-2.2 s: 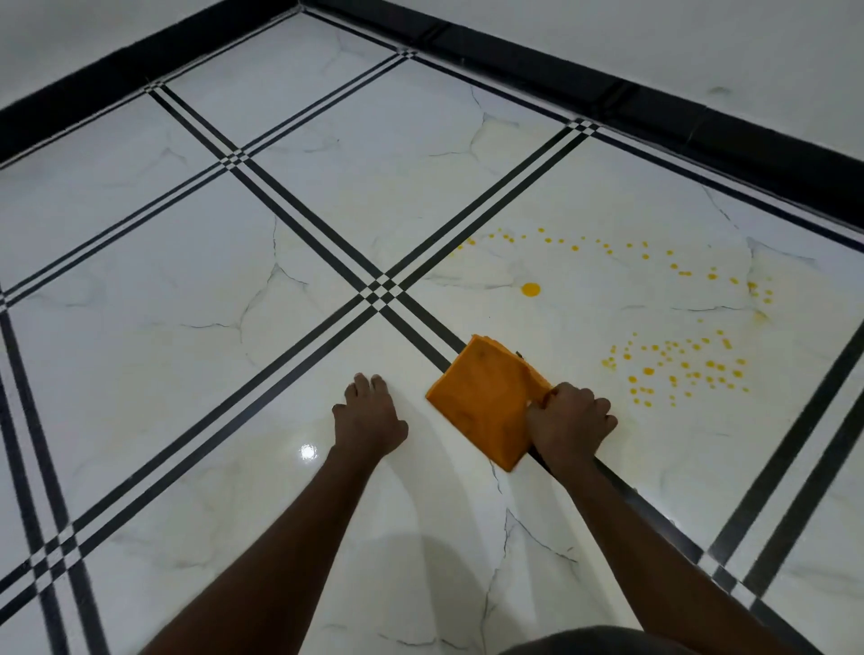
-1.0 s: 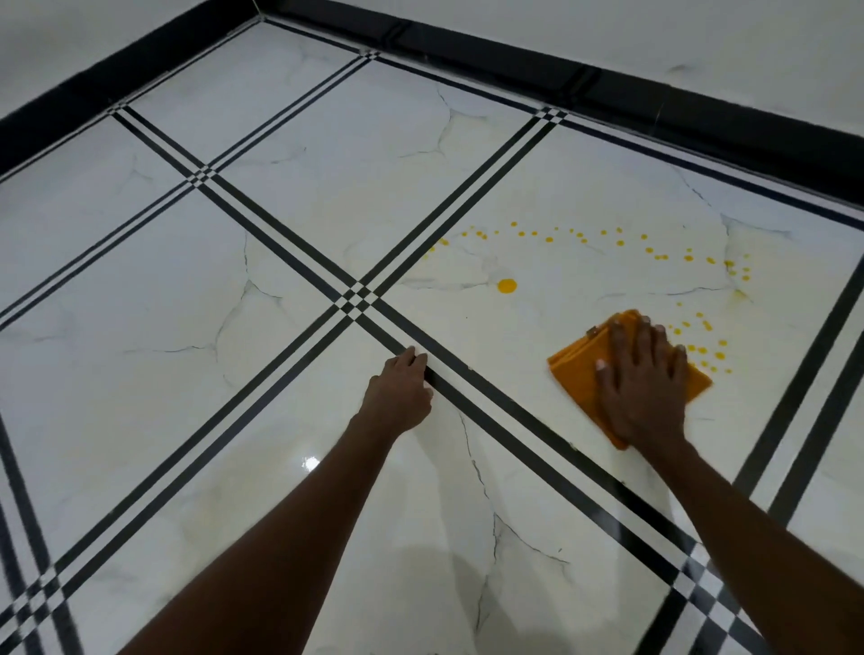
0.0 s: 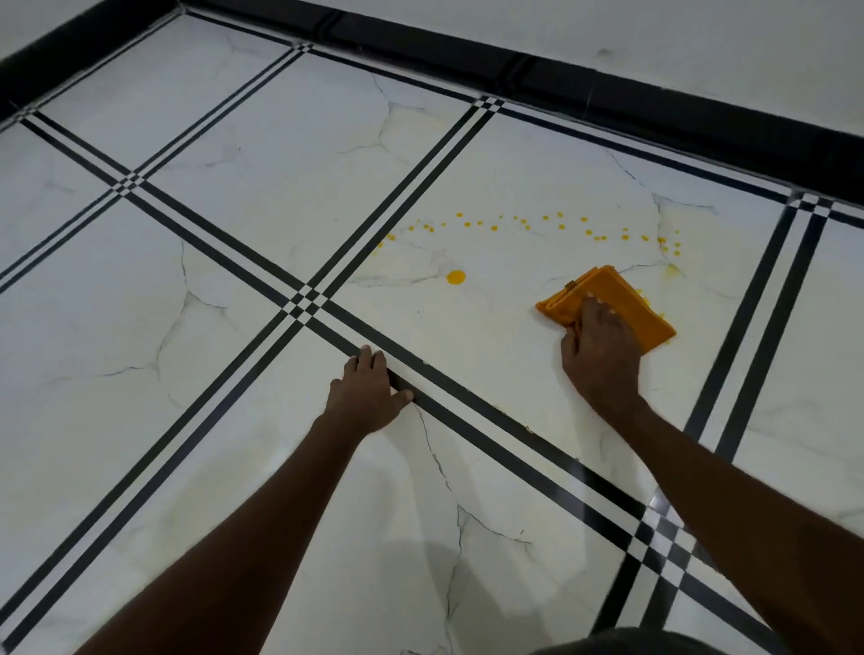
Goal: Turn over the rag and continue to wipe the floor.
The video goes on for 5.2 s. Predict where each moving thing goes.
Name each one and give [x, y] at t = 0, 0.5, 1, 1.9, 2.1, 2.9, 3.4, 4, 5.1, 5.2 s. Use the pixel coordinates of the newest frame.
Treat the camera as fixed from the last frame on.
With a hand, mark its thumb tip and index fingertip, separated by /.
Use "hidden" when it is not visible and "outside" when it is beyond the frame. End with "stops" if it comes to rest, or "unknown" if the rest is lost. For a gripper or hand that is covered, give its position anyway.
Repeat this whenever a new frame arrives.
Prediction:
orange cloth rag: [606, 312] [640, 377] [646, 326] [556, 289] [628, 279] [479, 268] [472, 263] [428, 222] [509, 228] [454, 248]
left hand: [411, 389]/[376, 349] [443, 372]/[415, 321] [448, 403]/[415, 320] [421, 342]/[393, 278] [426, 339]/[395, 273] [370, 317]/[332, 276] [345, 324]/[297, 277] [345, 324]/[295, 274] [366, 323]/[337, 276] [362, 326]/[336, 277]
right hand: [573, 335]/[592, 313] [596, 367]/[627, 328] [599, 314]/[629, 280] [515, 296]/[533, 254] [587, 273]/[614, 242] [443, 283]/[454, 242] [435, 277]/[445, 236] [392, 236]/[406, 204] [462, 230]/[487, 207] [416, 261]/[432, 227]

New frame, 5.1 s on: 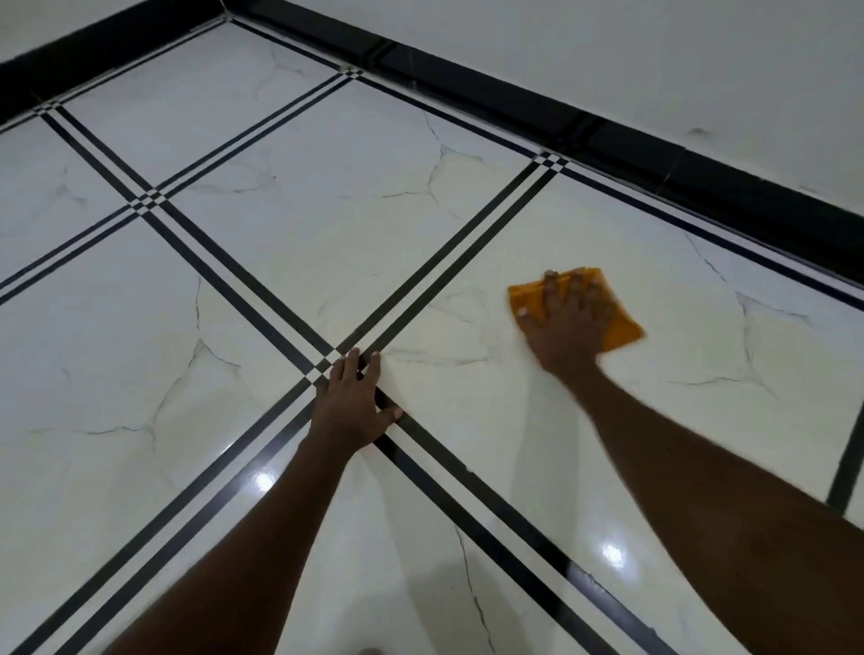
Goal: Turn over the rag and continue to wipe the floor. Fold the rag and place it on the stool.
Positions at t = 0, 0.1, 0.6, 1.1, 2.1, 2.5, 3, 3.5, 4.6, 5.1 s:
orange cloth rag: [574, 313] [509, 328] [498, 349] [416, 370] [441, 270] outside hidden hidden hidden hidden
left hand: [400, 407]/[372, 346] [396, 410]/[371, 347] [388, 411]/[367, 344] [364, 433]/[304, 372] [340, 363]/[325, 374] outside unknown
right hand: [521, 310]/[547, 282] [464, 340]/[484, 299] [457, 368]/[469, 318] [374, 400]/[380, 347] [438, 218]/[454, 234] unknown

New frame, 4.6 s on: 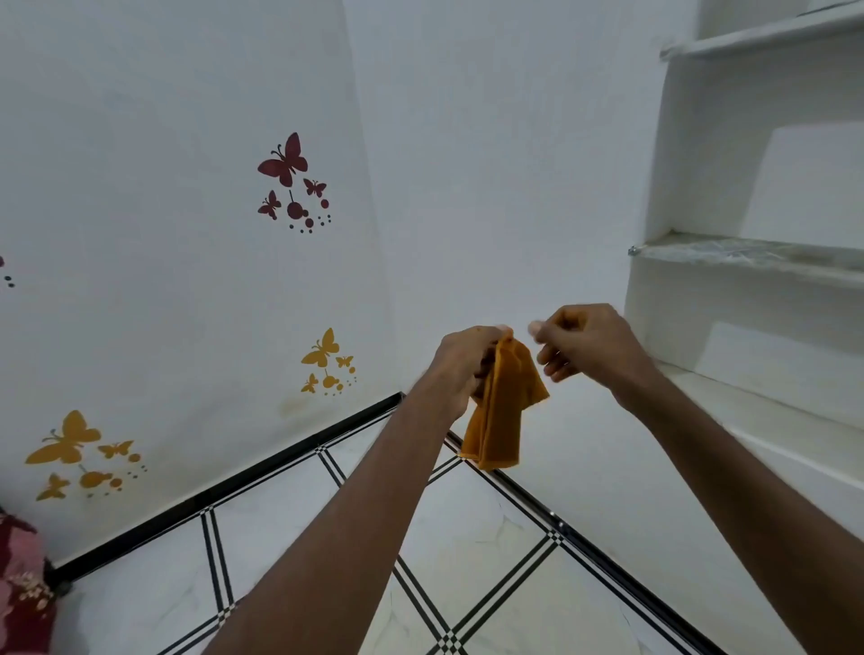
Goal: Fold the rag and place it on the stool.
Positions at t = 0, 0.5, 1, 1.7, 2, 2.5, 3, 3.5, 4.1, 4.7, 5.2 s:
orange cloth rag: [502, 400] [533, 395] [560, 337] [580, 318] [585, 315] [587, 288] [556, 345] [563, 308] [563, 378] outside hidden
left hand: [508, 331]/[511, 340] [537, 330]/[529, 321] [482, 293]/[487, 279] [473, 279]/[467, 275] [473, 286]/[465, 279] [460, 225]/[464, 243] [532, 288]/[528, 292] [566, 251]/[570, 249] [507, 321]/[505, 321] outside unknown
right hand: [534, 323]/[542, 337] [542, 333]/[548, 342] [646, 249]/[634, 235] [671, 254]/[676, 249] [677, 249]/[684, 247] [702, 221]/[693, 242] [582, 277]/[577, 289] [628, 247]/[606, 273] [589, 338]/[573, 343] unknown

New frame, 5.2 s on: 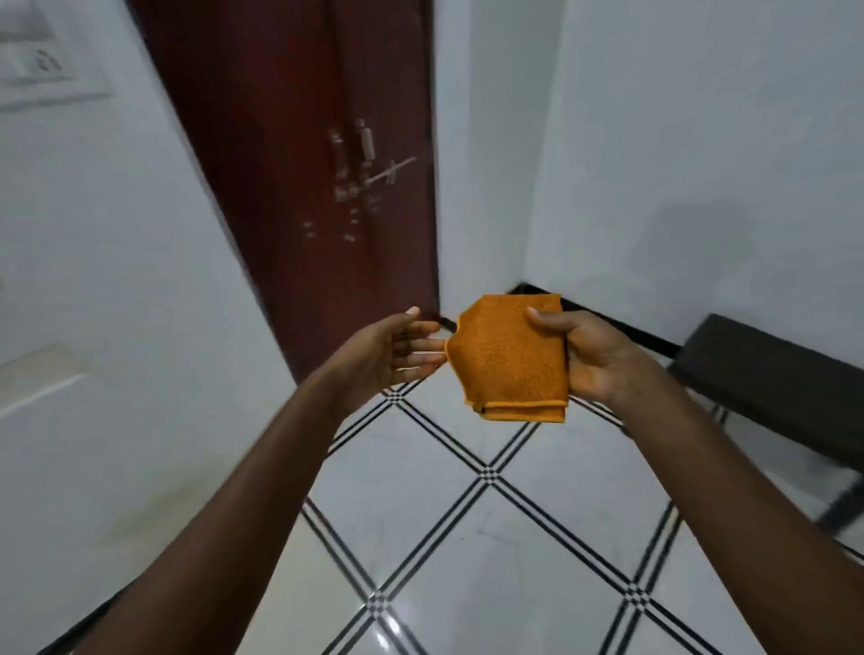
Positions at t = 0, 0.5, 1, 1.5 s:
orange cloth rag: [509, 357] [797, 298] [858, 318] [801, 344]
left hand: [420, 314]/[436, 332] [722, 233]/[727, 256] [805, 258]/[804, 278] [769, 313]/[769, 325]
right hand: [523, 316]/[512, 320] [829, 265]/[807, 276] outside [812, 329]/[806, 342]

